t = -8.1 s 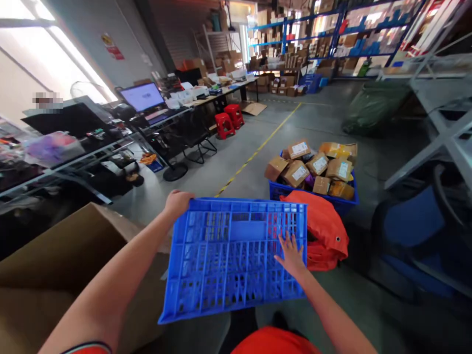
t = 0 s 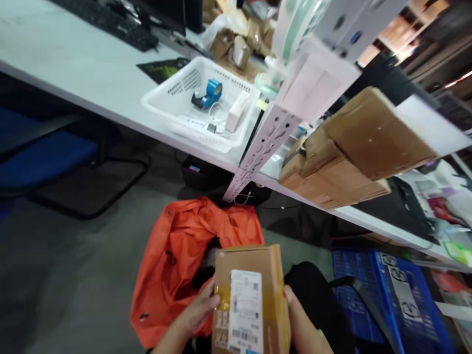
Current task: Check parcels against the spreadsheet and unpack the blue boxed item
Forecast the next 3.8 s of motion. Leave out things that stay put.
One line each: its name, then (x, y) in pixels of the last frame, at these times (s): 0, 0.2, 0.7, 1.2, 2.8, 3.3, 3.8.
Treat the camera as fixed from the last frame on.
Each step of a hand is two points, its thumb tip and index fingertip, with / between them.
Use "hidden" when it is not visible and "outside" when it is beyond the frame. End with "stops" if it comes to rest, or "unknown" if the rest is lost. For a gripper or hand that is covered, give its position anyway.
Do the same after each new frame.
cardboard parcel with yellow tape: (249, 301) (259, 297) (466, 279) (427, 193) hidden hidden hidden
cardboard parcel with white print and label: hidden hidden hidden hidden hidden (197, 249) (201, 263)
brown cardboard parcel with shipping label: hidden hidden hidden hidden hidden (210, 256) (218, 277)
left hand: (219, 288)/(231, 282) (236, 282)/(239, 265) (287, 233)/(278, 210) (292, 182)/(284, 161) unknown
right hand: (274, 288)/(254, 287) (284, 298)/(266, 276) (385, 289)/(374, 278) (367, 201)/(360, 201) unknown

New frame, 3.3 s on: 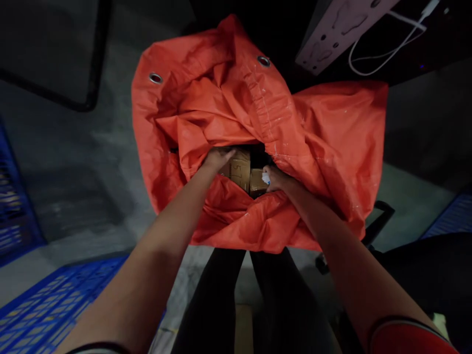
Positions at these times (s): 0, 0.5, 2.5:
cardboard parcel with white print and label: (239, 169) (248, 193) hidden
brown cardboard parcel with shipping label: (260, 180) (281, 229) hidden
left hand: (233, 150)/(229, 149) (245, 192)/(241, 177) unknown
right hand: (265, 193)/(259, 172) (297, 243)/(275, 220) unknown

